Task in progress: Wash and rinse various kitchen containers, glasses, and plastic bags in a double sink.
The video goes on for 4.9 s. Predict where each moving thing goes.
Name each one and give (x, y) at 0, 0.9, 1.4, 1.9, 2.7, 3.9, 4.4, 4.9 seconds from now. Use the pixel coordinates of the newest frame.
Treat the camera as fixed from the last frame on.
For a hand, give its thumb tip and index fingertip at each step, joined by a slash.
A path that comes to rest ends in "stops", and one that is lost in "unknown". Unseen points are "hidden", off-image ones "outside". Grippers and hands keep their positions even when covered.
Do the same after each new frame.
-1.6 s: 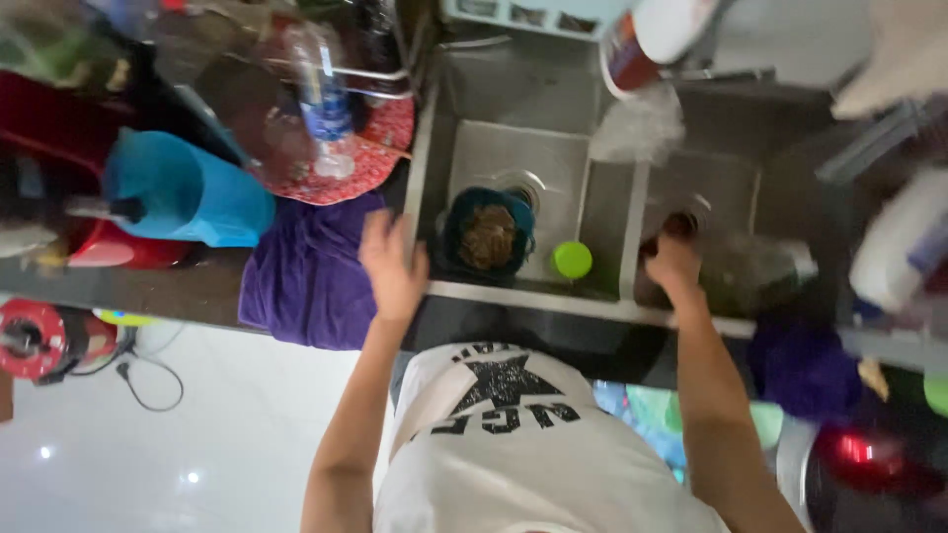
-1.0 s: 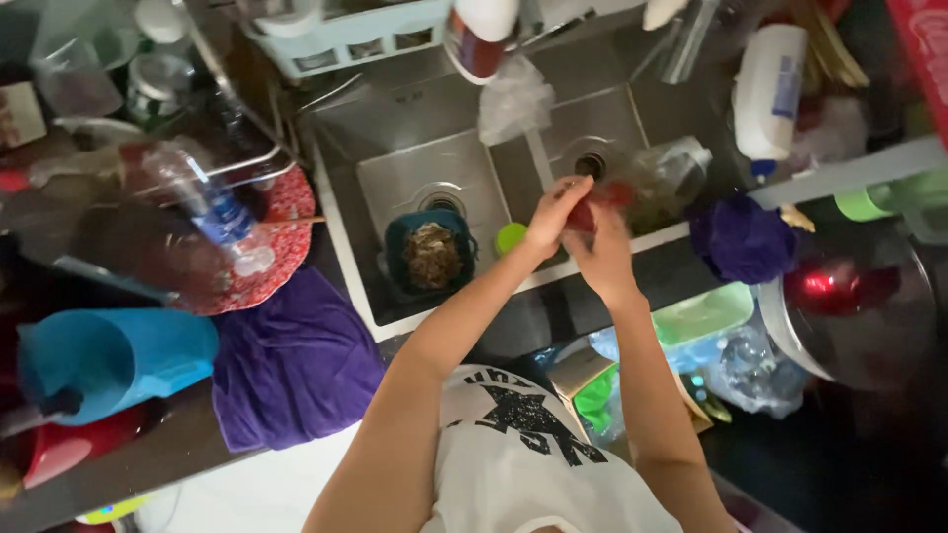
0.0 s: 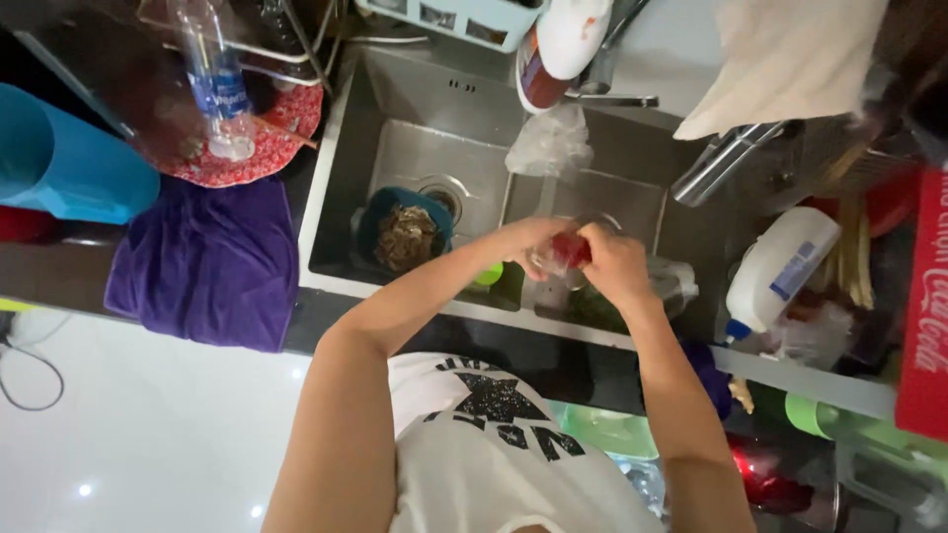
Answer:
red scrubbing cloth: (570, 249) (606, 233) (607, 251) (612, 251) (551, 291) stops
clear glass: (560, 255) (586, 244) (598, 234) (586, 238) (553, 288) stops
clear jar with sticker: hidden hidden hidden hidden (476, 268) (517, 249) (498, 258) (480, 265)
green plastic lid: (487, 272) (487, 272) (487, 272) (487, 272) (499, 264) (621, 233) (599, 251) (566, 248)
left hand: (573, 219)/(575, 239) (627, 129)/(648, 116) (600, 231)/(603, 209) (592, 226)/(582, 229) (493, 284)/(502, 239) (511, 275)/(525, 242) (491, 286)/(490, 242) (530, 258)/(524, 231)
right hand: (581, 249)/(591, 231) (599, 242)/(614, 245) (608, 244)/(608, 245) (598, 245)/(610, 240) (554, 296)/(565, 276) (658, 232)/(626, 199) (627, 242)/(593, 229) (583, 237)/(567, 236)

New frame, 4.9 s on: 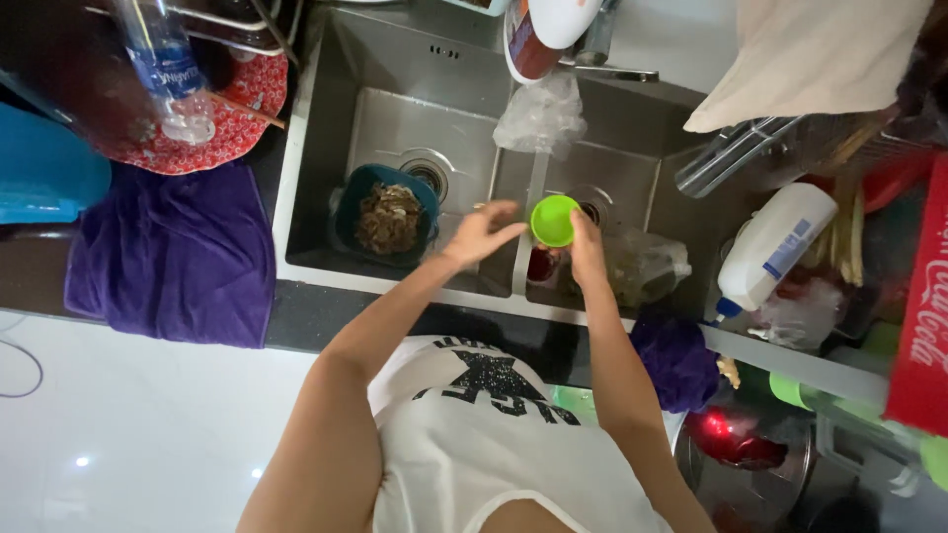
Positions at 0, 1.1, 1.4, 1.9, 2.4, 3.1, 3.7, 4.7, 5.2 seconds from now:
red scrubbing cloth: (542, 265) (579, 234) (583, 197) (584, 219) (596, 213) (589, 233) (579, 261) (597, 220) (584, 227)
green plastic lid: (555, 221) (536, 207) (564, 200) (579, 210) (594, 203) (574, 229) (577, 238) (575, 221) (591, 232)
teal strainer basket with food scraps: (387, 216) (387, 216) (387, 216) (387, 216) (387, 216) (405, 208) (399, 125) stops
left hand: (521, 234)/(513, 205) (527, 205)/(522, 184) (565, 208)/(549, 185) (582, 214)/(566, 196) (595, 190)/(596, 179) (377, 174)/(371, 167) (412, 173)/(403, 176) (576, 244)/(575, 243) (594, 248)/(588, 200)
right hand: (575, 211)/(558, 210) (600, 241)/(602, 232) (575, 206)/(591, 173) (579, 214)/(588, 197) (588, 202)/(600, 184) (585, 230)/(586, 227) (584, 248)/(581, 242) (589, 215)/(604, 190) (579, 231)/(579, 219)

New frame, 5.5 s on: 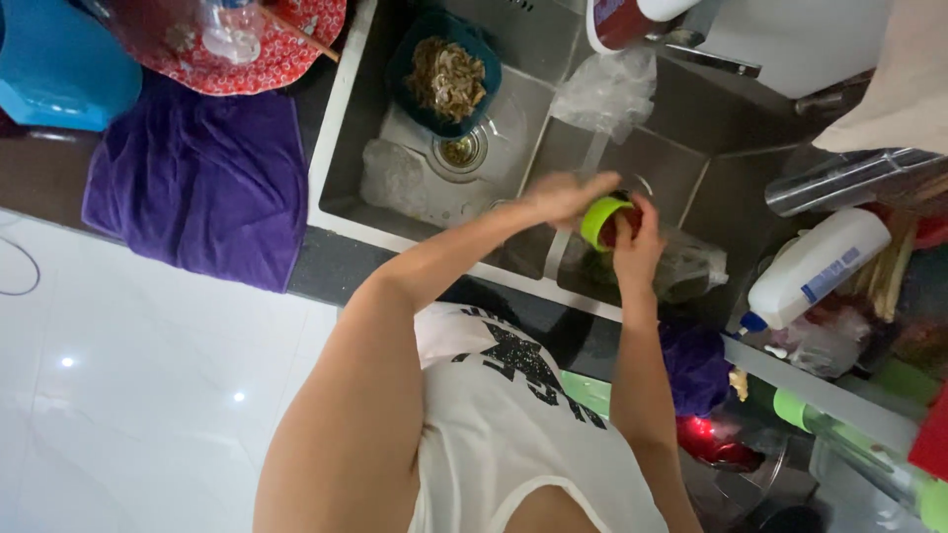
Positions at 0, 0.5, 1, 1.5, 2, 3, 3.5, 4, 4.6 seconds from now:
red scrubbing cloth: (622, 224) (582, 257) (606, 235) (616, 262) (647, 226) (652, 241) (647, 220) (636, 220) (626, 209)
clear jar with sticker: (503, 222) (499, 224) (553, 209) (631, 222) (613, 226) (627, 215) (610, 222) (641, 203) (626, 198)
green plastic lid: (604, 222) (569, 256) (565, 268) stops
chrome faucet lever: (714, 61) (714, 61) (714, 61) (714, 61) (714, 61) (702, 50) (694, 90) stops
left hand: (608, 182)/(574, 211) (494, 236)/(521, 205) (530, 234)/(562, 177) (619, 237)/(645, 192) (626, 169)/(626, 164) (741, 105)/(764, 76) (622, 181)/(617, 190) (623, 150)/(630, 155) (602, 153)/(614, 160)
right hand: (627, 216)/(641, 193) (588, 258)/(596, 261) (619, 224)/(616, 210) (623, 221)/(623, 209) (634, 228)/(640, 208) (648, 225)/(647, 223) (645, 214)/(652, 207) (627, 234)/(639, 204) (636, 242)/(648, 216)

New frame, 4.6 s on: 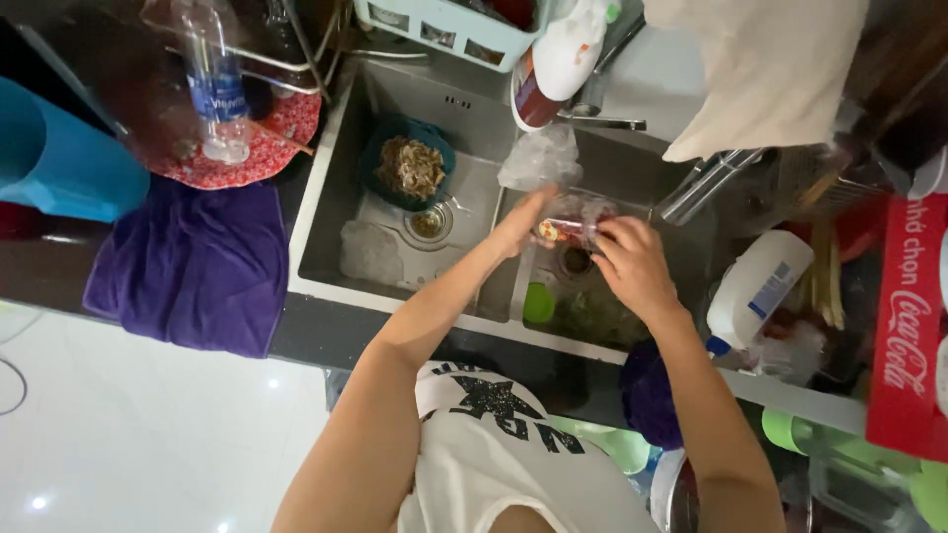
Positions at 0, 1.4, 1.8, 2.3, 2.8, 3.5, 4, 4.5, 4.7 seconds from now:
red scrubbing cloth: (575, 232) (576, 254) (573, 252) (597, 242) (604, 237) (591, 249) (598, 245) (580, 249) (598, 256)
clear jar with sticker: (572, 222) (588, 248) (583, 249) (595, 236) (602, 234) (589, 245) (579, 234) stops
left hand: (551, 192)/(565, 199) (568, 207)/(580, 207) (567, 209)/(582, 218) (564, 202)/(582, 196) (580, 222)/(585, 199) (561, 228)/(571, 214) (551, 211)/(557, 199) (551, 214)/(558, 205) (548, 206)/(557, 199)
right hand: (590, 260)/(594, 235) (569, 275)/(568, 243) (570, 275)/(578, 244) (578, 261)/(586, 234) (592, 261)/(587, 239) (578, 270)/(585, 247) (636, 248)/(640, 240) (605, 258)/(602, 246) (625, 248)/(608, 240)

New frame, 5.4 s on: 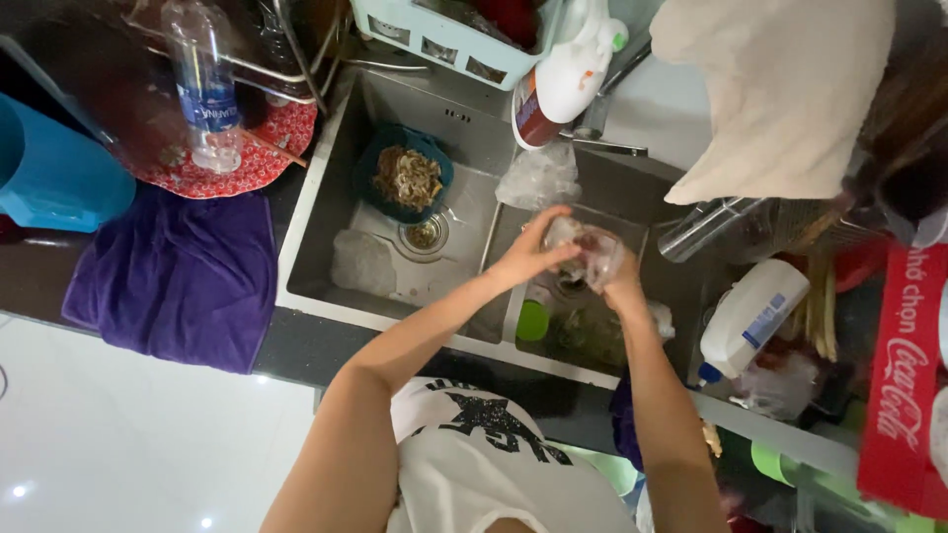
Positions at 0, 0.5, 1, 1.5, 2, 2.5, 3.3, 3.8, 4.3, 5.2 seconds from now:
red scrubbing cloth: (590, 252) (587, 264) (578, 258) (587, 264) (557, 248) (566, 266) (570, 265) (571, 276) (560, 271) (582, 266)
clear jar with sticker: (584, 249) (578, 261) (568, 258) (573, 260) (550, 244) (564, 250) (564, 256) (564, 264) (553, 259) (557, 272)
left hand: (569, 238)/(571, 219) (560, 238)/(563, 237) (549, 241)/(558, 238) (561, 255)/(562, 226) (533, 213)/(548, 224) (536, 216)/(559, 214) (542, 217)/(564, 232) (537, 232)/(555, 232) (526, 229)/(536, 217) (547, 240)/(557, 246)
right hand: (591, 254)/(586, 227) (584, 260)/(586, 225) (578, 266)/(574, 234) (586, 270)/(577, 251) (578, 285)/(580, 250) (557, 286)/(561, 252) (562, 274)/(562, 253) (560, 290)/(561, 267) (569, 296)/(567, 264) (563, 269)/(556, 253)

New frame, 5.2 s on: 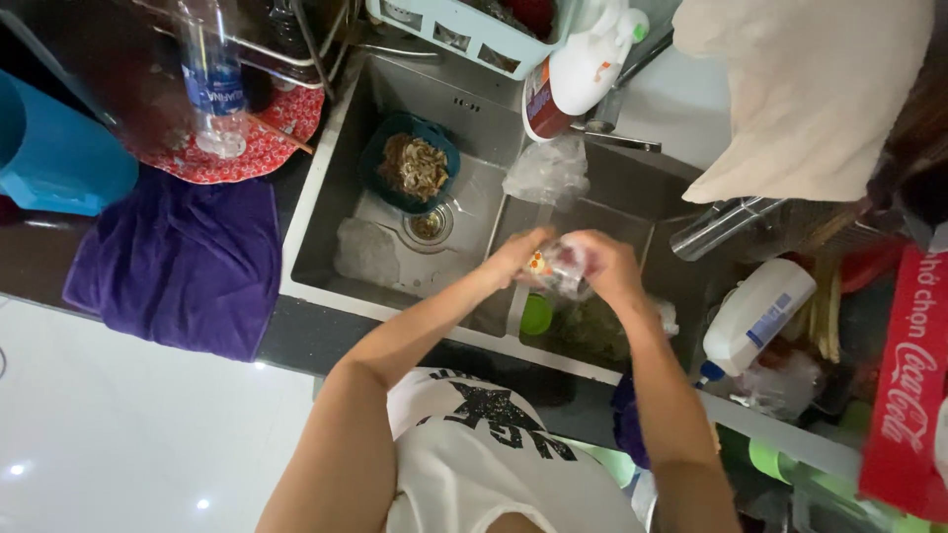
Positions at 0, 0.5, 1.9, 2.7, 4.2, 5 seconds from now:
red scrubbing cloth: (584, 262) (605, 289) hidden (598, 265) (595, 260) (627, 235)
clear jar with sticker: (558, 268) (596, 264) (598, 273) (579, 279) (573, 278) (593, 290)
left hand: (549, 235)/(558, 241) (581, 268)/(587, 228) (593, 260)/(602, 279) (563, 267)/(553, 255) (555, 267)/(556, 270) (591, 291)/(600, 298)
right hand: (565, 264)/(559, 248) (606, 262)/(601, 251) (605, 244)/(589, 252) (594, 252)/(583, 250) (585, 259)/(581, 256) (615, 233)/(612, 231)

